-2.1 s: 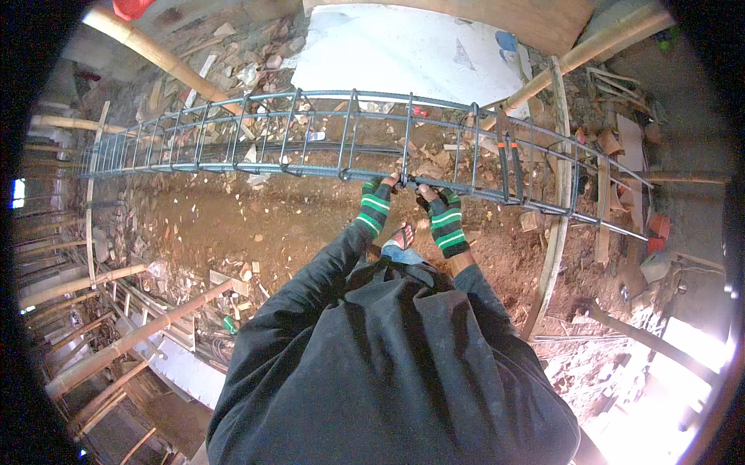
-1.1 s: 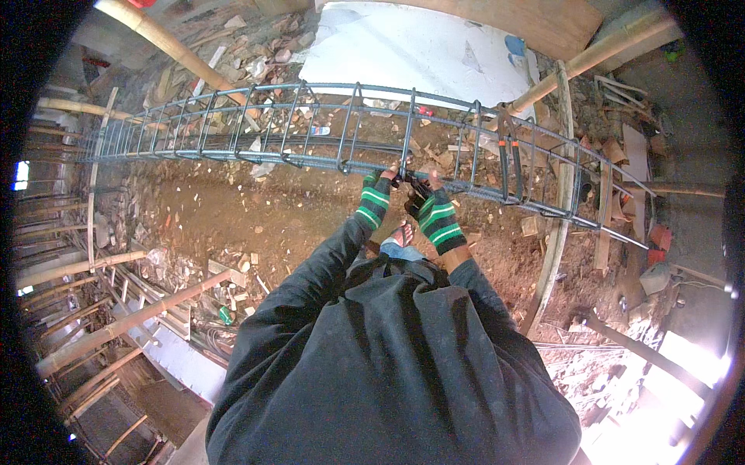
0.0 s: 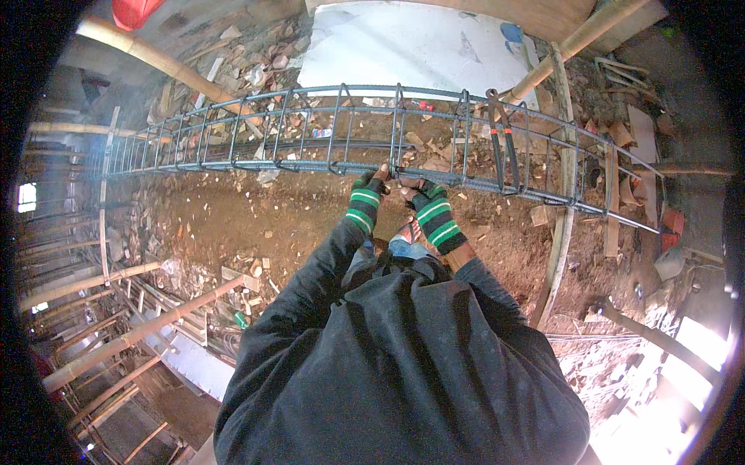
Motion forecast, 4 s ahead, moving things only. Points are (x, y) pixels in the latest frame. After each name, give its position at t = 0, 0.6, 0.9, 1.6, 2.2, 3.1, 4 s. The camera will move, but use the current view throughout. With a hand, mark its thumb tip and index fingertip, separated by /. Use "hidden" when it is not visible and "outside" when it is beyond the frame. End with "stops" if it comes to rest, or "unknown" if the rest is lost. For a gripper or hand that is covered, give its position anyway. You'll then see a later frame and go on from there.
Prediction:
left hand: (383, 166)/(389, 176) (388, 178)/(388, 183) (389, 194)/(392, 191) (433, 228)/(433, 207) (380, 151)/(379, 148) (396, 178)/(393, 176) (388, 175)/(391, 179)
right hand: (403, 191)/(401, 182) (406, 194)/(404, 186) (404, 194)/(402, 186) (411, 228)/(411, 225) (409, 197)/(407, 193) (410, 202)/(413, 187) (409, 187)/(406, 171)

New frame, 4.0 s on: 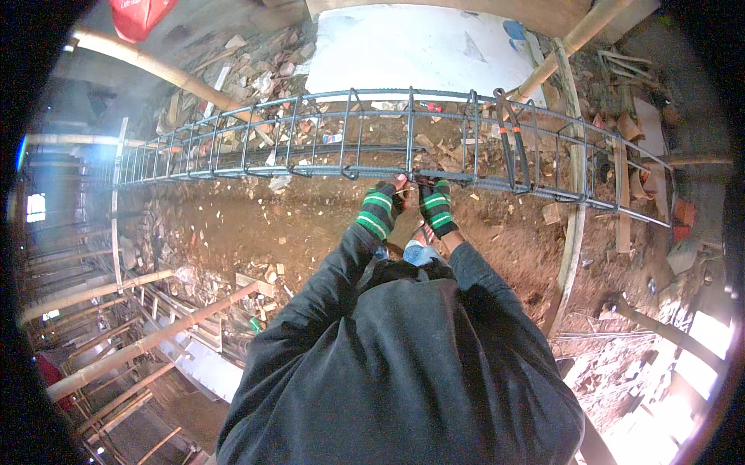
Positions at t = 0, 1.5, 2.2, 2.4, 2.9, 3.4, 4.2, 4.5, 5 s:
thin dark tie wire: (412, 179) (414, 173) (422, 175) (424, 174) (427, 173) (421, 177) (423, 183) (415, 175) (407, 174)
left hand: (400, 178)/(403, 182) (415, 173)/(419, 175) (412, 175)/(416, 177) (414, 177)/(417, 172) (414, 178)/(415, 172) (410, 175)/(413, 172) (421, 183)/(415, 174) stops
right hand: (421, 189)/(417, 174) (412, 170)/(428, 166) (431, 153)/(436, 157) (428, 149)/(431, 155) (432, 158)/(433, 155) (425, 166)/(427, 159) (429, 189)/(425, 180) (415, 189)/(414, 178) (412, 170)/(417, 161)

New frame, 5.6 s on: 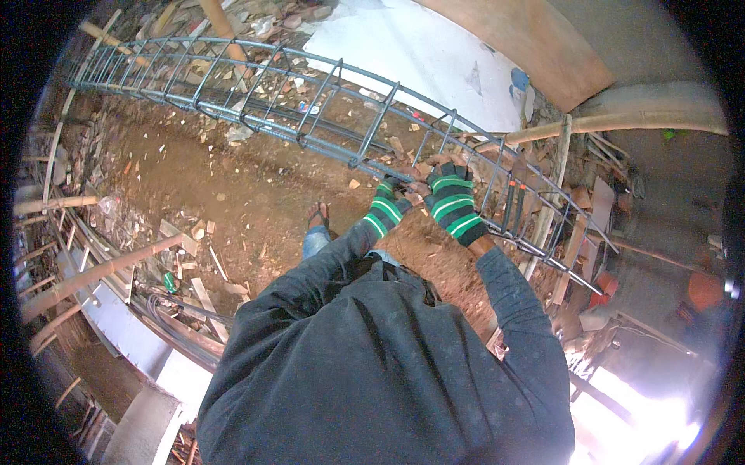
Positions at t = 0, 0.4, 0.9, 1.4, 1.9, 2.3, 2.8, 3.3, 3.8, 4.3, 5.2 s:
left hand: (416, 197)/(411, 181) (416, 198)/(411, 184) (416, 195)/(415, 189) (409, 191)/(407, 187) (398, 209)/(401, 193) (404, 203)/(409, 217) (428, 230)/(429, 227) (452, 248)/(447, 248) (416, 179)/(413, 172) (418, 187)/(412, 182) (406, 193)/(416, 185)
right hand: (415, 189)/(428, 177) (416, 185)/(425, 178) (431, 207)/(429, 204) (417, 200)/(414, 205) (418, 202)/(408, 207) (425, 203)/(413, 208) (403, 241)/(392, 243) (387, 248)/(381, 249) (401, 198)/(400, 198) (422, 218)/(431, 208) (415, 213)/(422, 210)

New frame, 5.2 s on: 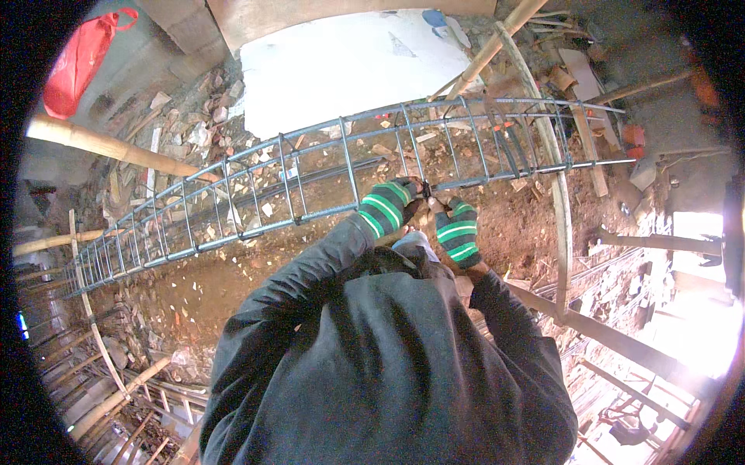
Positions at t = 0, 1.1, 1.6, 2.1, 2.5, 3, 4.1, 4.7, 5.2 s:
pincers with black and orange handles: (504, 135) (501, 128) (463, 229) (463, 223) (461, 223) (454, 233) stops
left hand: (415, 201)/(419, 189) (412, 198)/(419, 184) (411, 199)/(418, 184) (410, 199)/(418, 184) (411, 198)/(417, 184) (409, 201)/(415, 183) (416, 221)/(415, 199) (445, 212)/(437, 225) (442, 221)/(436, 223)
right hand: (435, 210)/(438, 203) (497, 155)/(500, 141) (469, 250)/(466, 231) (469, 241)/(469, 228) (462, 236)/(463, 230) (455, 264)/(454, 256) (456, 252)/(451, 253) (450, 272)/(465, 241) (467, 272)/(463, 245)

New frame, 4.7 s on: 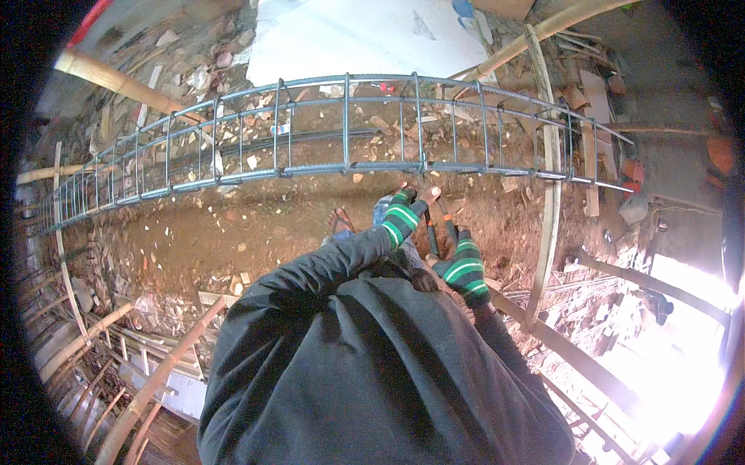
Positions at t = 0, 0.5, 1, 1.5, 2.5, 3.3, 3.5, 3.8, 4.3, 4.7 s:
pincers with black and orange handles: (439, 221) (438, 218) (457, 211) (468, 204) (439, 218) (446, 229) stops
left hand: (435, 193)/(423, 205) (429, 202)/(422, 202) (461, 197)/(473, 202) (465, 187)/(471, 197) (444, 198)/(455, 201) (451, 183)/(447, 203) (447, 188)/(447, 203) (447, 197)/(445, 196) (448, 206)/(448, 203) (450, 210)/(451, 205)
right hand: (428, 255)/(449, 227) (446, 258)/(447, 231) (469, 251)/(469, 243) (480, 230)/(489, 228) (444, 254)/(433, 243) (441, 258)/(457, 231) (440, 249)/(451, 232) (438, 247)/(440, 233) (441, 249)/(443, 228) (441, 250)/(441, 234)

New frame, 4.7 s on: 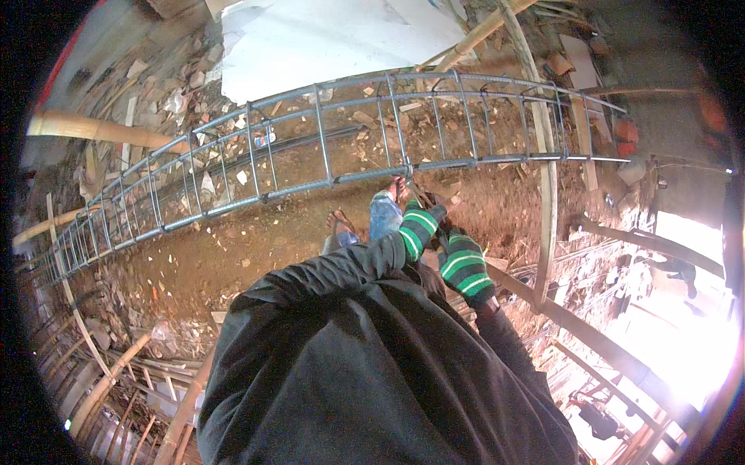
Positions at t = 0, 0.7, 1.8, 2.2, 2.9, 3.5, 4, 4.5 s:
pincers with black and orange handles: (439, 222) (414, 219) (423, 229) (419, 228) (413, 227) (444, 222) (429, 192) (450, 99)
left hand: (445, 207)/(445, 200) (429, 202)/(420, 192) (431, 196)/(424, 185) (430, 201)/(438, 203) (431, 205)/(425, 206) (434, 196)/(449, 197) (345, 157)/(349, 158) (341, 135)/(327, 135)
right hand: (440, 250)/(438, 233) (406, 236)/(409, 221) (417, 252)/(418, 242) (425, 249)/(412, 263) (420, 246)/(408, 260) (424, 255)/(431, 234) (417, 230)/(411, 201) (438, 122)/(454, 109)

